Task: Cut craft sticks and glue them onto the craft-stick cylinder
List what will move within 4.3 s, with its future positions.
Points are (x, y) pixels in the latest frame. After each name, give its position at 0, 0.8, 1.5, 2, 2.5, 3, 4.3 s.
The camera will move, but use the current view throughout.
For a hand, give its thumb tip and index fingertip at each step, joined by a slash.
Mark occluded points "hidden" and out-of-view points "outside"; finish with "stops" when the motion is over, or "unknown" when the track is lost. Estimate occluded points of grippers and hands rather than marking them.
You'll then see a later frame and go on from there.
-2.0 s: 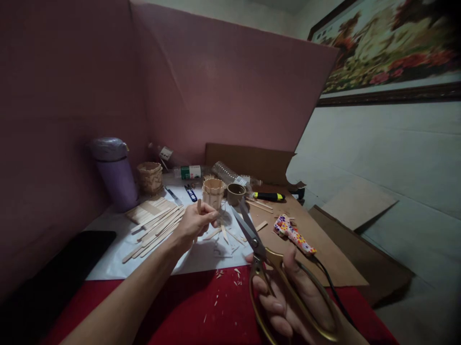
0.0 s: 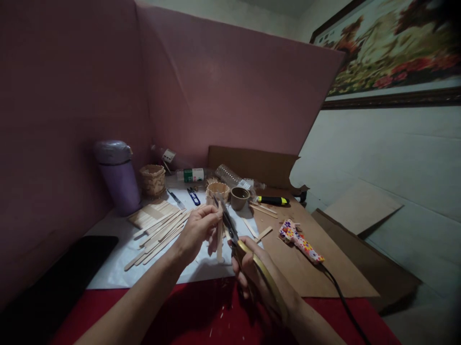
wooden craft stick: (220, 233) (221, 238) (218, 242) (218, 245) (217, 246) (217, 247) (214, 249)
left hand: (225, 212)/(219, 223) (226, 211)/(220, 227) (228, 214)/(221, 230) stops
right hand: (244, 252)/(232, 258) (234, 261)/(229, 251) (238, 253)/(229, 253) (236, 259)/(228, 255) (228, 263)/(230, 259) (227, 262)/(231, 258) (219, 263)/(230, 257)

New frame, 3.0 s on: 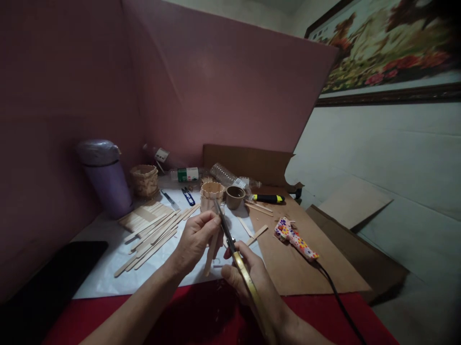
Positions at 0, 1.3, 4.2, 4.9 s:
gold-handled scissors: (237, 259) (233, 260) (265, 224) (257, 233)
left hand: (223, 216)/(218, 233) (221, 219)/(215, 234) (232, 217)/(228, 212) (234, 226)/(226, 234)
right hand: (220, 267)/(226, 261) (212, 268)/(224, 260) (253, 213)/(256, 218) (236, 234)/(243, 223)

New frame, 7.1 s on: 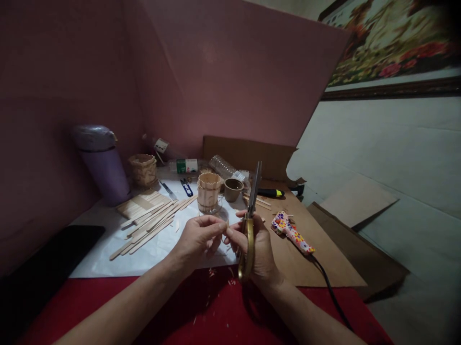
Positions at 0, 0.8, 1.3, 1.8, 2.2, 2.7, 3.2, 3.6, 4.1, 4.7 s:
gold-handled scissors: (250, 223) (230, 239) (227, 239) (227, 240) (225, 238) (223, 239) (226, 238) (226, 238) (224, 239) (223, 241)
small cut piece of craft stick: (226, 227) (206, 203) stops
left hand: (229, 222)/(224, 229) (210, 203)/(206, 206) (209, 201)/(205, 208) (209, 199)/(204, 209) (208, 199)/(203, 210) (207, 200)/(202, 209) (208, 199)/(201, 212) (208, 200)/(201, 211) (208, 201)/(204, 211) (210, 199)/(206, 210)
right hand: (225, 226)/(239, 216) (224, 238)/(212, 235) (224, 239)/(211, 238) (220, 236)/(210, 236) (220, 237)/(209, 237) (214, 240)/(208, 240) (226, 238)/(211, 243) (223, 238)/(210, 244) (217, 237)/(209, 240) (211, 243)/(210, 243)

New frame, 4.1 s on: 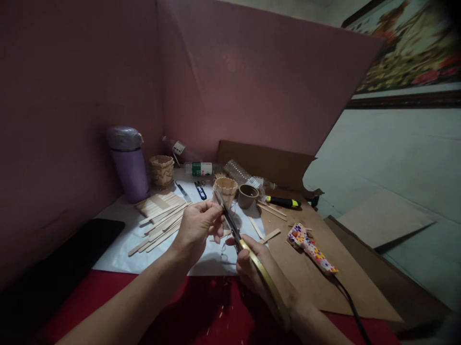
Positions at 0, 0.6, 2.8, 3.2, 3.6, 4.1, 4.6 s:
right hand: (239, 245)/(225, 246) (233, 250)/(227, 249) (239, 247)/(236, 253) unknown

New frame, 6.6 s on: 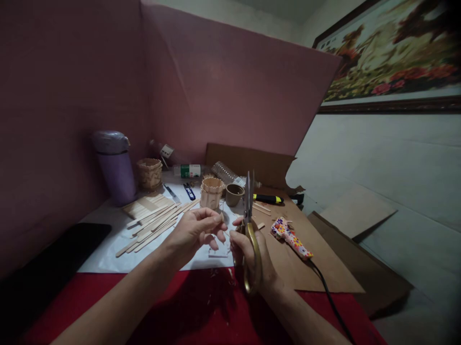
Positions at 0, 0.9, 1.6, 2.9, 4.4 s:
gold-handled scissors: (249, 230) (255, 229) (257, 227) (233, 244) (228, 244)
small cut piece of craft stick: (222, 218) (230, 232) (229, 231) (211, 208) (208, 209)
left hand: (227, 217)/(220, 223) (232, 226)/(227, 237) (232, 226)/(226, 236) (216, 207)/(210, 214) (214, 207)/(208, 213)
right hand: (230, 229)/(235, 225) (234, 229)/(241, 219) (232, 228)/(242, 219) (235, 244)/(217, 251) (221, 245)/(217, 254)

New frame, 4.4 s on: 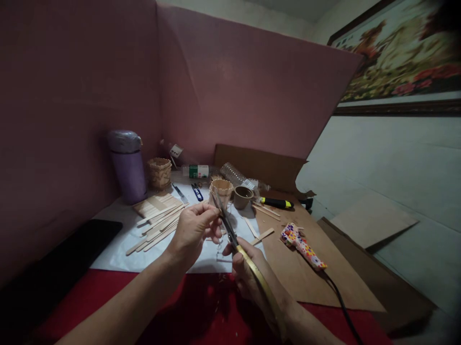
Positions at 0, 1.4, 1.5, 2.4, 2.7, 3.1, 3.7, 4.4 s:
gold-handled scissors: (240, 250) (241, 250) (242, 249) (233, 257) (235, 256) (237, 263) stops
small cut piece of craft stick: (219, 212) (220, 211) (222, 211) (215, 207) (218, 209) (227, 218) (226, 218) (219, 214)
left hand: (225, 210)/(218, 216) (226, 211)/(220, 215) (227, 210)/(221, 215) (221, 208)/(214, 211) (222, 209)/(218, 214) (231, 220)/(224, 229) (231, 216)/(226, 227) (224, 213)/(218, 219)
right hand: (234, 252)/(227, 259) (239, 259)/(226, 255) (242, 256)/(228, 253) (238, 260)/(231, 256) (241, 260)/(235, 253) (229, 216)/(229, 229) (224, 219)/(226, 233) (236, 210)/(233, 214)

